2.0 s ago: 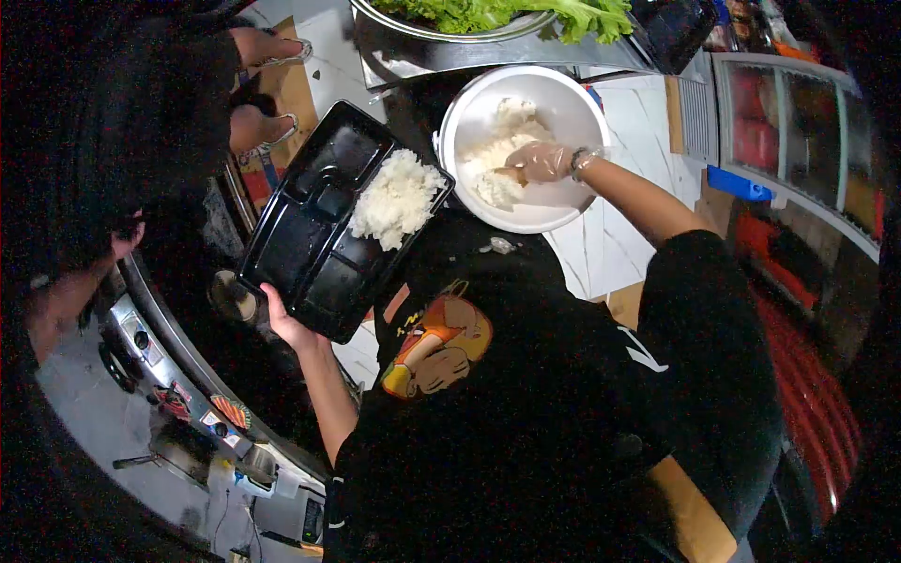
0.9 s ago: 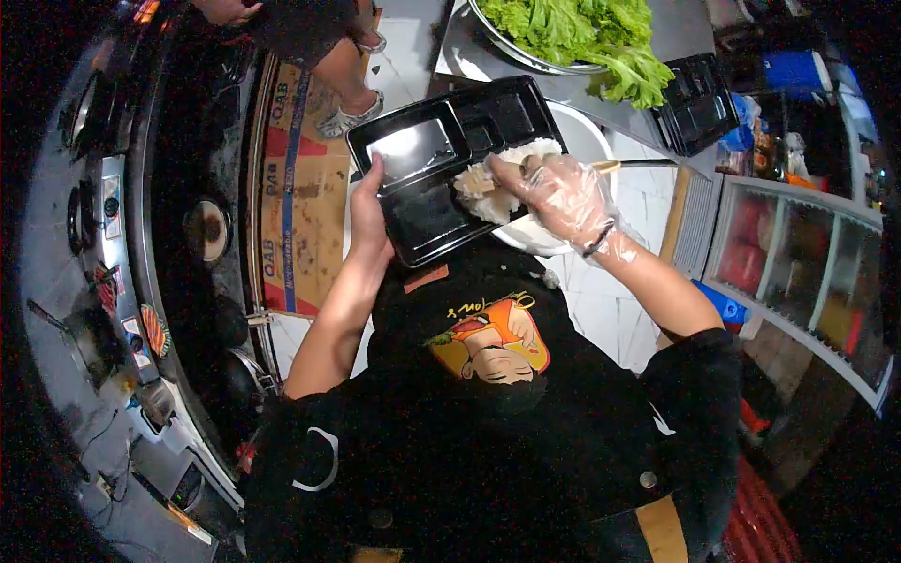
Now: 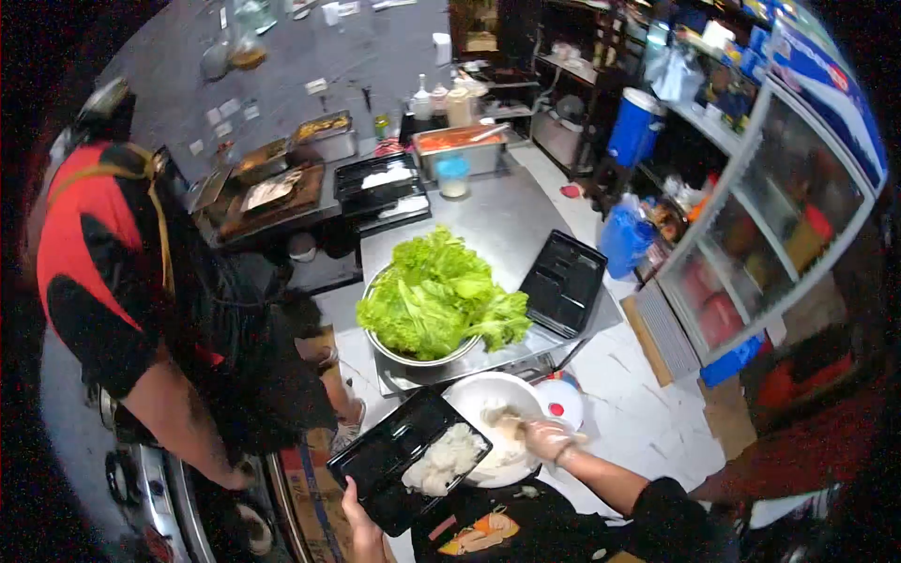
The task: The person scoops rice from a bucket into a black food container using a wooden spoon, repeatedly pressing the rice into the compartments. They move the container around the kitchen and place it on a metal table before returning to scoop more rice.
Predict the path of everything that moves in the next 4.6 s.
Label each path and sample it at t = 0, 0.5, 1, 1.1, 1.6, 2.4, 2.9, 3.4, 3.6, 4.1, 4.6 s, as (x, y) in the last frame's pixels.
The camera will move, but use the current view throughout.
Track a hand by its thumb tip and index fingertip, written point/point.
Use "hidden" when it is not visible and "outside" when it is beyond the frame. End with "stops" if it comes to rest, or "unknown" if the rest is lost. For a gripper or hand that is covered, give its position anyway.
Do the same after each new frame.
black compartment food tray: (410, 460) (364, 485) (374, 495) (376, 495) (384, 494) (390, 496) (397, 499) (394, 487) (389, 487) (379, 488) (374, 494)
left hand: (348, 471)/(366, 458) (309, 487)/(326, 479) (315, 491)/(333, 485) (316, 491)/(334, 485) (322, 486)/(342, 480) (332, 484)/(345, 479) (333, 483)/(348, 479) (330, 490)/(346, 483) (324, 496)/(342, 487) (315, 495)/(335, 485) (316, 498)/(335, 490)
right hand: (526, 426)/(525, 424) (420, 501)/(399, 492) (415, 511)/(386, 510) (410, 515)/(384, 512) (431, 522)/(407, 519) (462, 516)/(439, 507) (465, 513)/(444, 505) (470, 517)/(447, 501) (466, 512)/(454, 481) (474, 499)/(450, 479) (455, 504)/(435, 492)

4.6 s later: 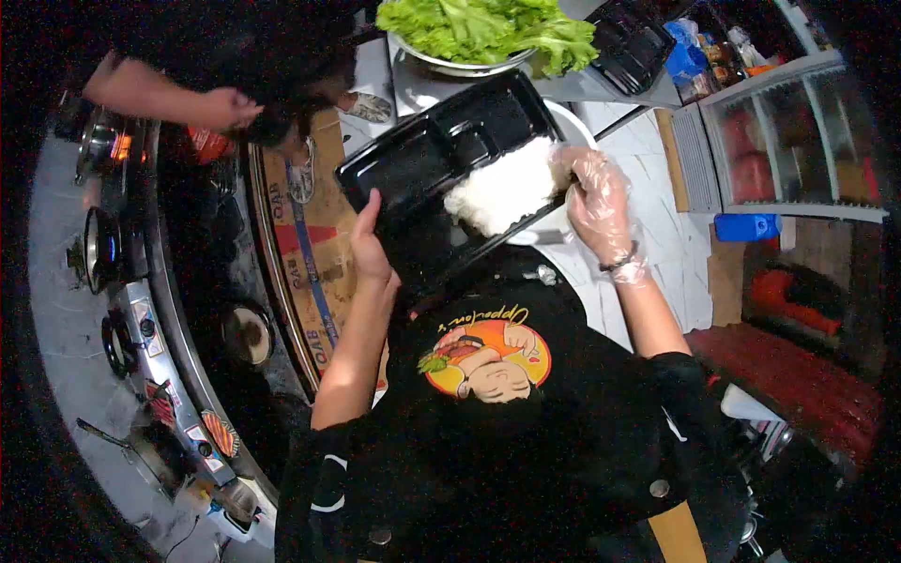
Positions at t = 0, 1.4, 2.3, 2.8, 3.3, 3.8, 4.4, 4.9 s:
black compartment food tray: (453, 180) outside outside stops
black compartment food tray: (628, 46) (628, 46) (628, 46) (628, 46) (628, 46) (628, 46) (632, 44) (642, 23)
left hand: (372, 188)/(399, 176) outside outside outside (614, 170)/(606, 167) (637, 170)/(621, 156) (656, 69)/(649, 82) (675, 25)/(671, 27)
right hand: (573, 186)/(552, 163) (665, 44)/(669, 35) (572, 67)/(582, 72) (609, 79)/(605, 92) (611, 143)/(595, 140) (588, 142)/(580, 140) (576, 179)/(573, 178) (589, 184)/(591, 187)

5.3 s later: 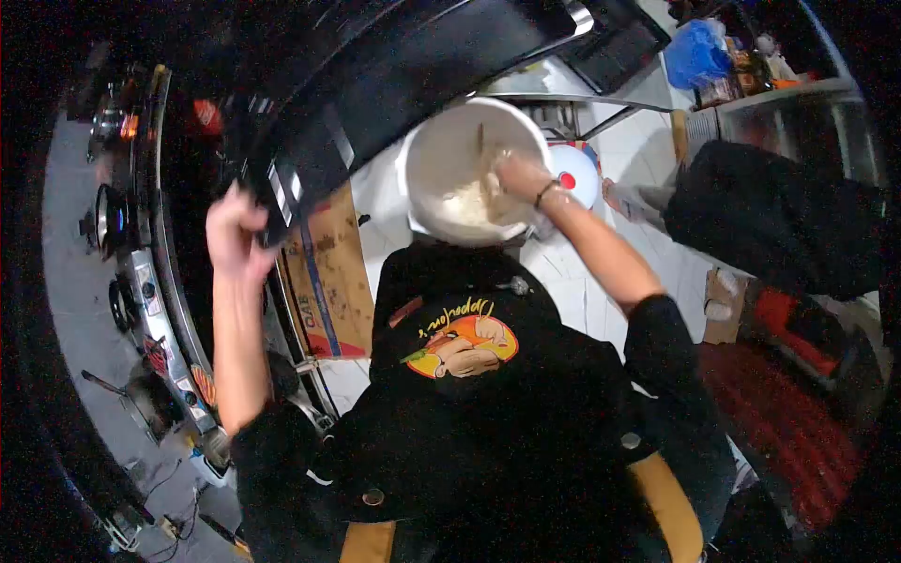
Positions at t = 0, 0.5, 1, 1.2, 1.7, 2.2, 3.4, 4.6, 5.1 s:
black compartment food tray: (394, 84) (270, 278) (292, 278) (290, 266) (286, 258) (325, 231) (378, 206) (382, 202) (370, 236)
wooden spoon: (484, 158) (495, 177) (474, 183) (464, 191) (486, 197) (481, 159) (431, 191) (419, 216) (483, 164)
left hand: (248, 191)/(252, 189) (261, 346)/(263, 338) (290, 363)/(293, 354) (291, 355)/(292, 350) (278, 348)/(279, 333) (297, 298)/(295, 274) (329, 266)/(334, 249) (333, 261)/(331, 241) (336, 298)/(328, 272)
right hand: (501, 176)/(494, 168) (499, 172)/(508, 174) (487, 180)/(494, 182) (480, 189)/(486, 189) (490, 204)/(484, 198) (498, 164)/(488, 160) (525, 189)/(458, 163) (529, 207)/(461, 191) (520, 160)/(518, 155)

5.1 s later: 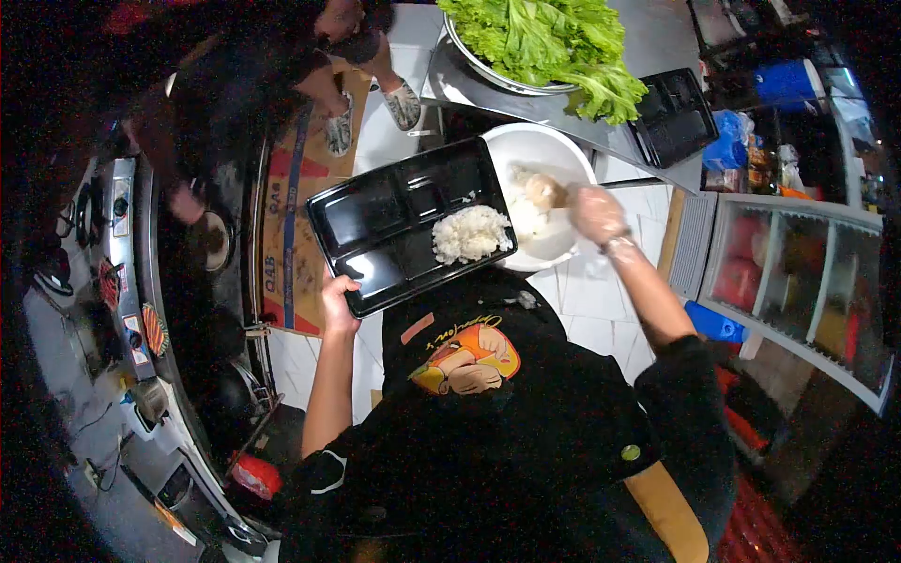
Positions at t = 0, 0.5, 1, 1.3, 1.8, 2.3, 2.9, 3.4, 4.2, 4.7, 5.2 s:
black compartment food tray: (411, 225) (425, 226) (418, 202) (389, 220) (352, 285) (350, 261) (350, 225) (416, 203) (406, 192) (398, 189) (383, 178)
wooden spoon: (555, 196) (541, 182) (518, 162) (518, 162) (505, 180) (500, 202) (520, 184) (431, 162) (350, 238) (265, 240) (245, 205)
left hand: (353, 280)/(350, 249) (381, 283)/(365, 233) (364, 254)/(359, 215) (332, 279)/(333, 256) (328, 361)/(334, 352) (331, 341)/(333, 325) (320, 303)/(313, 280) (367, 260)/(363, 226) (353, 246)/(354, 212) (336, 236)/(337, 198) (319, 210)/(330, 171)
right hand: (574, 199)/(571, 194) (479, 194)/(505, 190) (474, 234)/(465, 224) (514, 188)/(510, 175) (513, 188)/(518, 187) (504, 229)/(507, 224) (539, 210)/(520, 204) (503, 189)/(456, 163) (525, 209)/(465, 180) (508, 224)/(434, 188) (477, 234)/(416, 186)

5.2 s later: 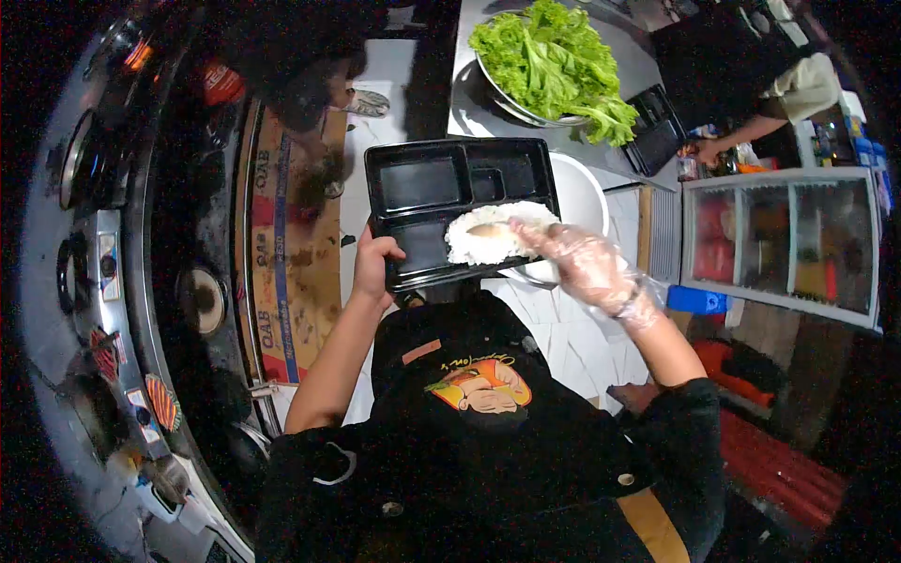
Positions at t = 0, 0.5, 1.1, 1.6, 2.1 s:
black compartment food tray: (462, 211) (522, 209) (556, 193) (573, 190) (580, 194)
wooden spoon: (500, 231) (569, 219) (614, 205) (655, 236) (650, 233)
left hand: (398, 246)/(399, 208) (461, 233)/(464, 192) (499, 225)/(496, 187) (506, 221)/(516, 209) (516, 220)/(523, 210)
right hand: (563, 252)/(518, 216) (611, 241)/(581, 206) (649, 226)/(630, 197) (692, 248)/(670, 224) (687, 245)/(669, 217)

